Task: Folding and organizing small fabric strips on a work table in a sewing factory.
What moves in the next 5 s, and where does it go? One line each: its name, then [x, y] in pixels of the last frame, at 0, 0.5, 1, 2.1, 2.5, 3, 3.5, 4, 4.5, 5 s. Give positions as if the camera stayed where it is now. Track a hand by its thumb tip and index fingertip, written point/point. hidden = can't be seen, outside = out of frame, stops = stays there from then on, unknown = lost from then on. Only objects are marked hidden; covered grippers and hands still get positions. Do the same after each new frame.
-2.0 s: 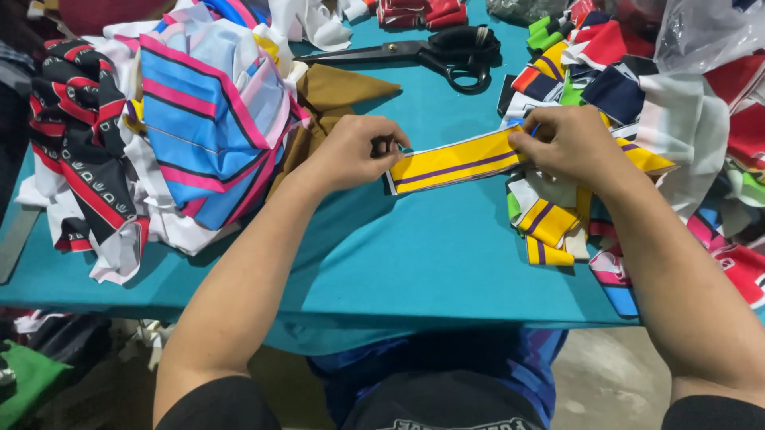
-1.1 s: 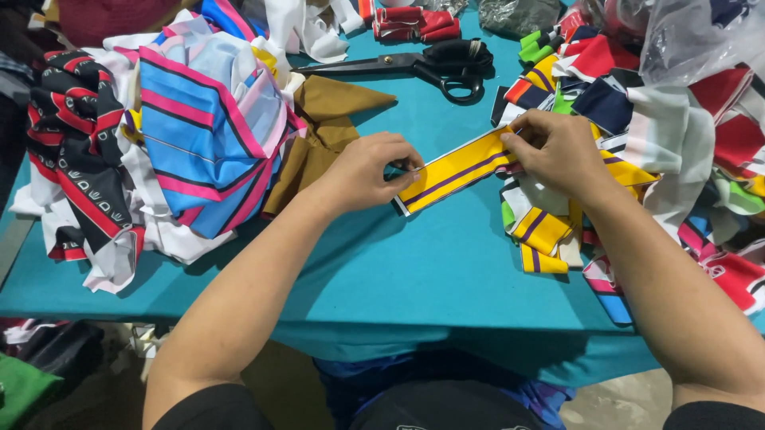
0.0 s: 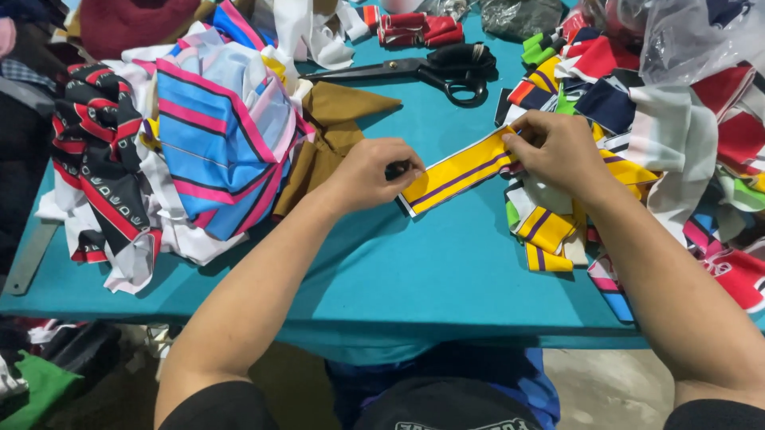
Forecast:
left hand: [422, 173]/[421, 171] [432, 178]/[438, 162] [426, 185]/[444, 169] [451, 174]/[468, 159] [451, 174]/[468, 155] [453, 170]/[463, 163] [460, 165]/[467, 143] [466, 157]/[468, 154] [460, 144]/[455, 135] [459, 151]/[457, 142]
right hand: [503, 140]/[506, 137] [505, 141]/[506, 135] [509, 138]/[506, 130] [485, 147]/[487, 139] [472, 166]/[472, 160] [480, 161]/[487, 154] [484, 151]/[491, 144] [473, 160]/[469, 139] [462, 187]/[452, 154] [482, 141]/[477, 130]

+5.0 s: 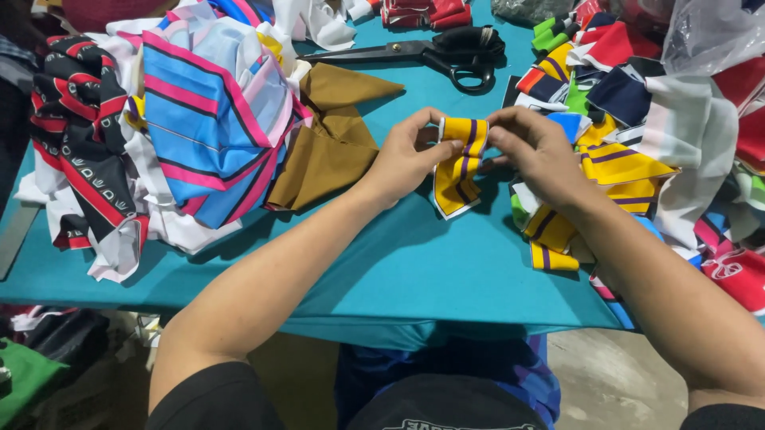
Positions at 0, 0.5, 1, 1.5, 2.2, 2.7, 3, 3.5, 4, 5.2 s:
yellow fabric strip with purple stripe: [458, 166] [463, 173] [462, 176] [459, 179] [462, 183] [459, 181] [457, 179] [497, 162] [504, 162] [468, 153]
left hand: [463, 142]/[461, 132] [466, 148]/[469, 139] [456, 146]/[460, 134] [461, 145]/[459, 143] [461, 149]/[462, 147] [462, 148]/[464, 141] [458, 143]/[468, 137] [496, 178]/[498, 179] [503, 193]/[504, 162] [461, 139]/[470, 121]
right hand: [487, 131]/[483, 119] [476, 144]/[469, 142] [479, 146]/[469, 132] [494, 152]/[492, 132] [529, 148]/[494, 122] [506, 116]/[494, 132] [502, 129]/[502, 97] [426, 209]/[443, 189] [439, 200]/[439, 176] [535, 139]/[511, 114]

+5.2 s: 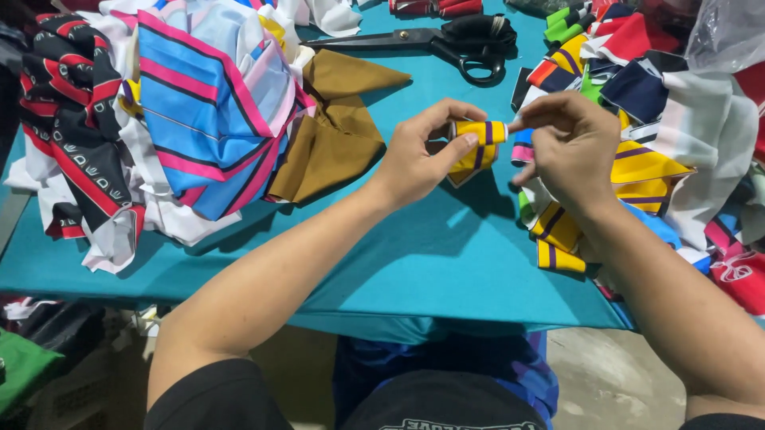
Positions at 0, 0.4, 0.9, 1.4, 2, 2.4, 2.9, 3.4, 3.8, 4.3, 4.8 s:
yellow fabric strip with purple stripe: [477, 148] [473, 156] [457, 145] [463, 155] [463, 151] [467, 164] [468, 163] [469, 158] [474, 153] stops
left hand: [471, 133]/[481, 115] [470, 124]/[479, 104] [451, 108]/[455, 94] [469, 122]/[473, 105] [464, 126]/[470, 107] [476, 144]/[484, 125] [479, 145]/[486, 126] [476, 152]/[483, 120] [473, 153]/[486, 132] [473, 145]/[483, 147] [475, 146]/[483, 149]
right hand: [546, 135]/[523, 108] [473, 173]/[464, 135] [467, 184]/[477, 194] [461, 190]/[456, 158] [494, 125]/[498, 113] [485, 143]/[484, 136] [471, 162]/[484, 125] [483, 132]/[488, 129] [510, 119]/[509, 116] [506, 119]/[503, 111] [505, 121]/[502, 113]

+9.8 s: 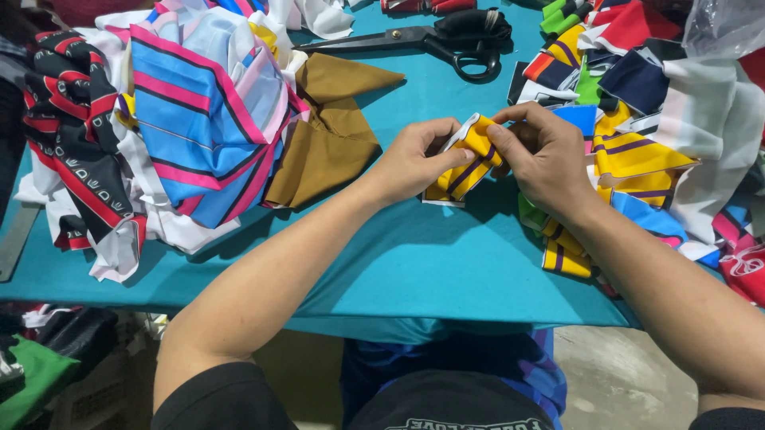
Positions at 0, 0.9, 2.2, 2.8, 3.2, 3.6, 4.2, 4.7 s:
yellow fabric strip with purple stripe: [466, 161] [491, 152] [479, 167] [482, 166] [467, 182] [455, 189] [468, 166] [492, 142]
left hand: [473, 155]/[470, 159] [478, 178]/[482, 186] [451, 234]/[410, 244] [469, 177]/[474, 173] [451, 128]/[447, 126] [461, 152]/[472, 134] [466, 153]/[470, 146] [469, 163]/[470, 162]
right hand: [493, 124]/[491, 119] [551, 95]/[540, 93] [504, 119]/[500, 120] [500, 120]/[499, 117] [464, 159]/[465, 161] [449, 196]/[446, 194] [469, 160]/[465, 151] [506, 119]/[495, 123]

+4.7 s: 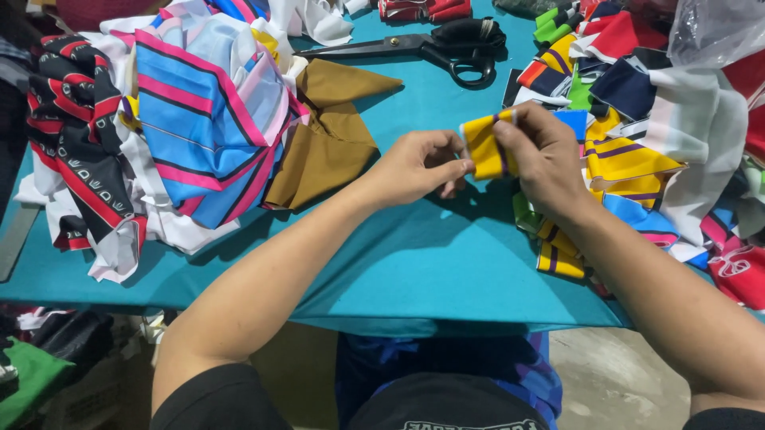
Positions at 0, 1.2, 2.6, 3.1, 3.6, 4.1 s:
yellow fabric strip with purple stripe: [488, 146] [482, 150] [467, 155] [473, 152] [468, 152] [483, 149]
left hand: [465, 165]/[467, 164] [471, 150]/[465, 148] [458, 145]/[461, 126] [467, 156]/[469, 142] [464, 145]/[463, 139] [479, 159]/[481, 136]
right hand: [501, 123]/[490, 127] [496, 126]/[488, 124] [485, 148]/[466, 118] [475, 150]/[469, 137] [481, 156]/[460, 140] [491, 160]/[484, 138]

